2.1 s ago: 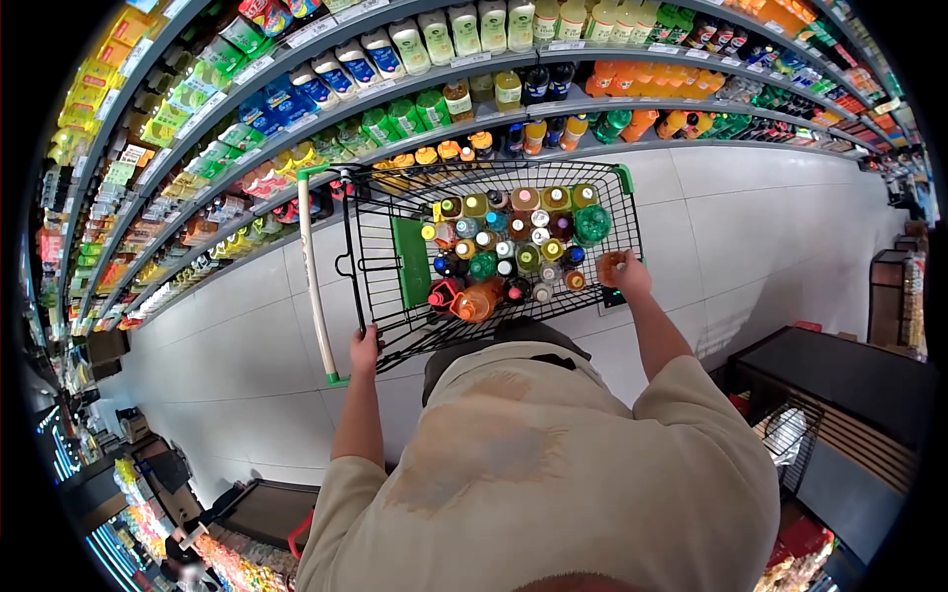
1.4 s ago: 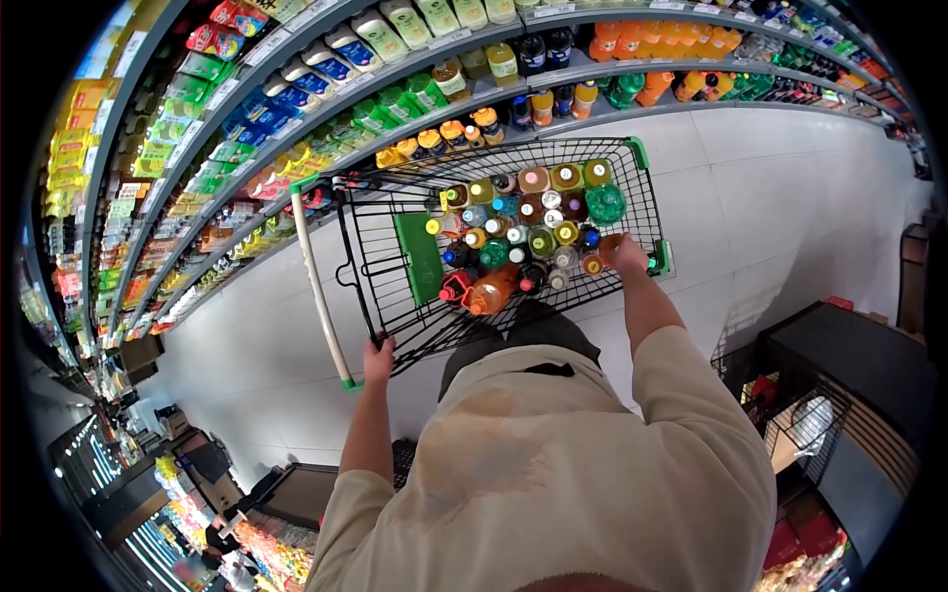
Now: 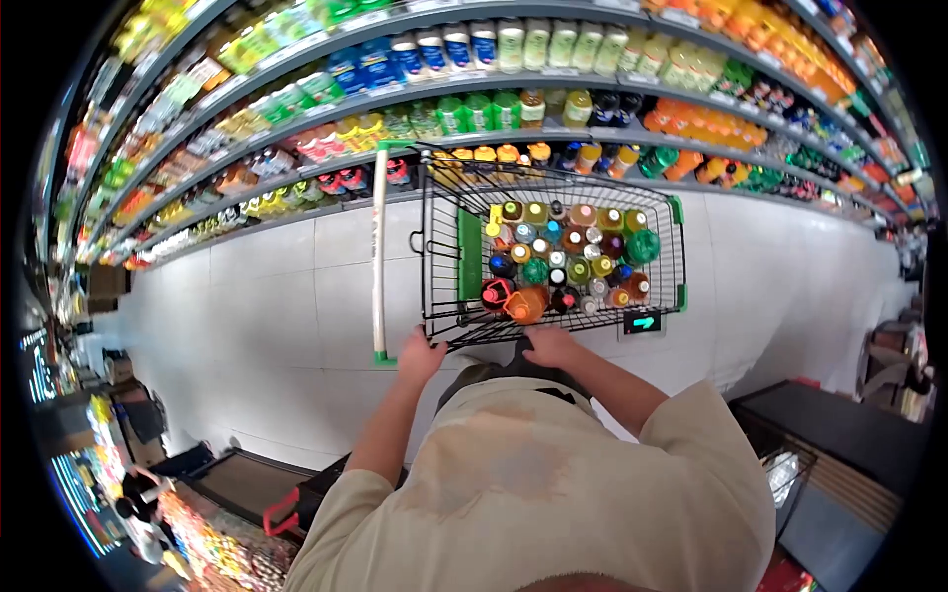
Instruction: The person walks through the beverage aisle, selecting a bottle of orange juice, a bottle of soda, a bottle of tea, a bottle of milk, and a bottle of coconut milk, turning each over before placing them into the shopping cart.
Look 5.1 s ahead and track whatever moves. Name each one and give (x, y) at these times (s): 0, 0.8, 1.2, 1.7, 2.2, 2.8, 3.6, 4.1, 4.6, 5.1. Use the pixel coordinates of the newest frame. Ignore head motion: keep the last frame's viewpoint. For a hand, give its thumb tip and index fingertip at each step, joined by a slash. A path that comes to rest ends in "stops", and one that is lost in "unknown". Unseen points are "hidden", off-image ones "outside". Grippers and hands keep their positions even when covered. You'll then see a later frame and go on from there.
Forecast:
wire shopping cart with green trim: (536, 252) (535, 248) (525, 246) (512, 238) (510, 237) (505, 257) (517, 224) stops
milk tea bottle with blue label and white cap: (407, 56) (407, 56) (407, 56) (407, 56) (407, 56) (407, 56) (407, 56) (409, 60) (404, 68) (271, 112)
left hand: (442, 343)/(422, 333) (411, 480)/(408, 476) (405, 478)/(406, 476) (314, 393)/(317, 392) (293, 403)/(298, 405) (262, 335)/(266, 336) (260, 302)/(265, 294) (258, 241)/(261, 241) (262, 233)/(264, 230) (245, 139)/(259, 117)
right hand: (527, 353)/(534, 337) (367, 347)/(371, 338) (361, 344)/(368, 337) (345, 327)/(351, 324) (345, 331)/(349, 326) (348, 320)/(352, 303) (370, 96)/(386, 74) (386, 52)/(406, 46) (376, 67)/(398, 49) (246, 98)/(260, 75)

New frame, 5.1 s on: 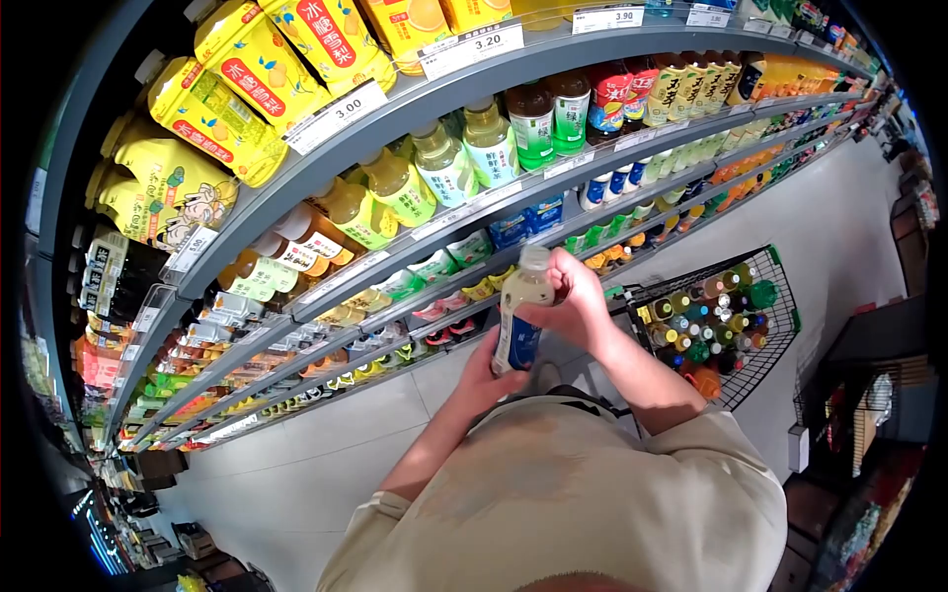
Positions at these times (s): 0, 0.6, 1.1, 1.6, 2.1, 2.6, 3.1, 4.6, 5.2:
milk tea bottle with blue label and white cap: (521, 315) (514, 331) (476, 318) (453, 326) (456, 333) (461, 334) (500, 328) (459, 346) (475, 342)
left hand: (525, 367)/(517, 328) (524, 374)/(536, 350) (468, 337)/(492, 338) (451, 351)/(469, 340) (454, 363)/(470, 347) (459, 366)/(471, 346) (498, 373)/(486, 342) (430, 346)/(477, 333) (433, 342)/(480, 330)
right hand: (521, 312)/(531, 273) (523, 319)/(509, 305) (578, 303)/(583, 289) (594, 322)/(600, 292) (593, 323)/(599, 291) (592, 324)/(597, 290) (521, 376)/(505, 338) (536, 348)/(502, 329) (506, 361)/(496, 342)

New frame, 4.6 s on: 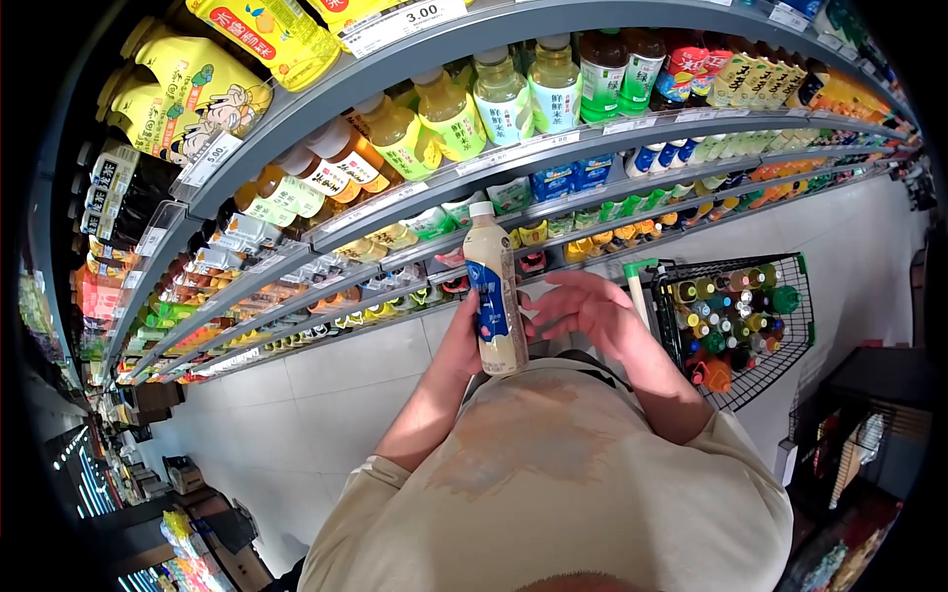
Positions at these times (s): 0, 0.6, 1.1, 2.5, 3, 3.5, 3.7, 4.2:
milk tea bottle with blue label and white cap: (493, 293) (511, 291) (516, 290) (478, 384) (551, 456) (647, 554) (679, 549) (717, 504)
left hand: (467, 288)/(517, 281) (473, 284)/(522, 279) (478, 291)/(517, 276) (449, 423)/(469, 367) (515, 497)/(544, 450) (608, 562)/(630, 565) (645, 563)/(651, 546) (688, 504)/(697, 488)
right hand: (585, 306)/(550, 279) (546, 315)/(538, 293) (544, 309)/(538, 289) (468, 420)/(479, 374) (553, 494)/(568, 469) (656, 561)/(661, 541) (681, 560)/(702, 538) (742, 520)/(752, 507)

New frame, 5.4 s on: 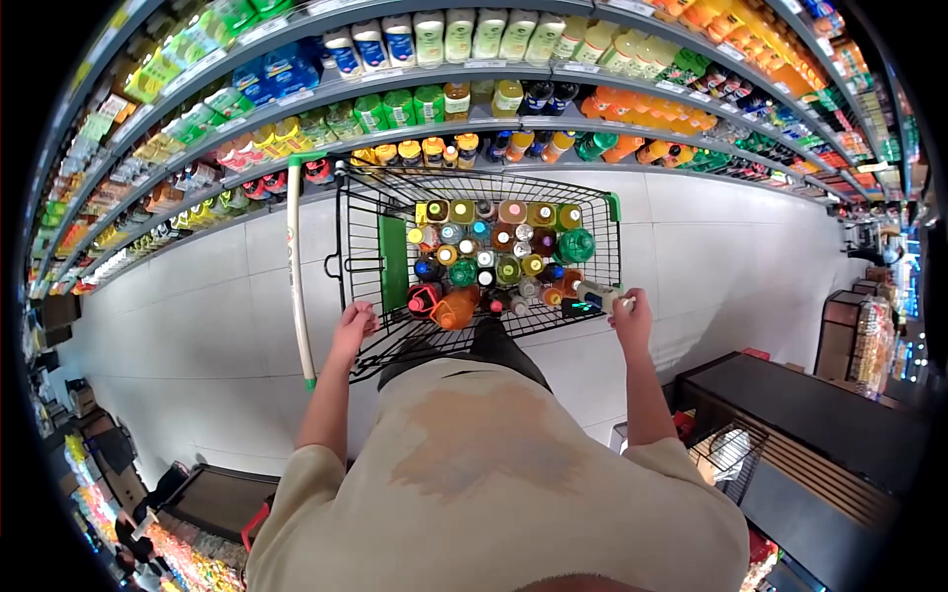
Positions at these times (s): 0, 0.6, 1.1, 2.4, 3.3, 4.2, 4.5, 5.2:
wire shopping cart with green trim: (462, 263) (462, 263) (462, 263) (447, 253) (431, 257) (427, 247) (428, 249) (449, 257)
milk tea bottle with blue label and white cap: (601, 297) (605, 273) (604, 270) (434, 283) (436, 281) (443, 289) (438, 287) (446, 281)
left hand: (370, 311)/(373, 309) (394, 351)/(388, 347) (403, 356)/(396, 352) (364, 348)/(345, 346) (366, 347)/(344, 339) (371, 349)/(347, 341) stops
right hand: (617, 302)/(625, 298) (605, 267)/(614, 264) (608, 269)/(616, 265) (435, 290)/(444, 276) (432, 290)/(434, 277) (438, 289)/(436, 291) (434, 284)/(433, 283) (488, 334)/(487, 330)

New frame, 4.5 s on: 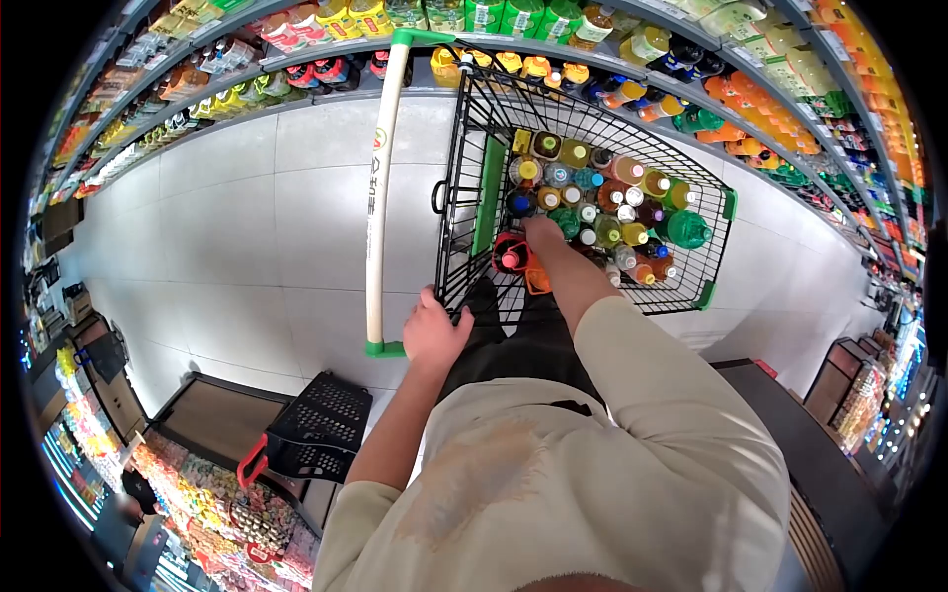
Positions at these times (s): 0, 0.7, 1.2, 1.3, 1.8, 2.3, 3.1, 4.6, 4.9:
wire shopping cart with green trim: (563, 200) (579, 215) (601, 233) (607, 235) (633, 232) (635, 234) (574, 261) (496, 191) (465, 187)
left hand: (464, 310)/(430, 291) (465, 316)/(430, 292) (462, 313)/(429, 290) (459, 314)/(428, 293) (464, 318)/(431, 301) (464, 319)/(421, 298) (383, 406)/(374, 396) (236, 360)/(239, 356) (248, 403)/(254, 406)
right hand: (531, 231)/(526, 228) (586, 307)/(584, 301) (634, 314)/(634, 307) (645, 311)/(644, 305) (674, 310)/(666, 300) (675, 309)/(663, 303) (466, 318)/(460, 302) (382, 205)/(386, 202) (354, 211)/(362, 212)

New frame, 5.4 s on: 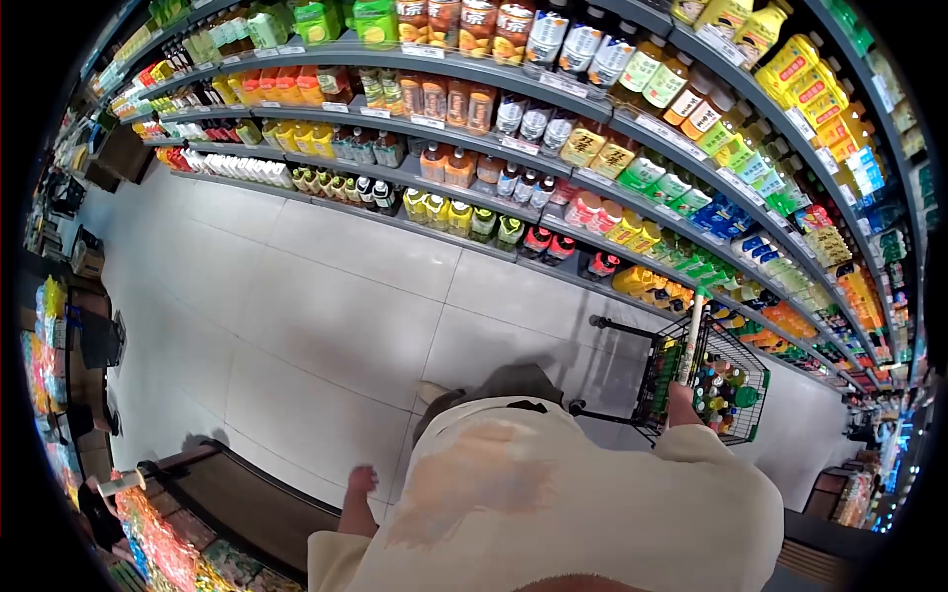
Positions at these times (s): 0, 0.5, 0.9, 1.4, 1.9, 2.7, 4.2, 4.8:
wire shopping cart with green trim: (704, 377) (663, 377) (627, 358) (568, 335) (492, 320) (340, 303) (211, 214) (187, 190)
left hand: (373, 474)/(375, 467) (379, 325)/(384, 322) (375, 264)/(379, 259) (449, 229)/(463, 226) (473, 242)/(478, 239) (334, 207)/(343, 204) (228, 154)/(228, 159) (202, 145)/(203, 150)
right hand: (672, 384)/(671, 390) (620, 387)/(625, 395) (567, 366)/(571, 375) (482, 343)/(486, 355) (379, 316)/(381, 326) (264, 366)/(271, 379) (173, 275)/(176, 277) (154, 251)/(158, 253)

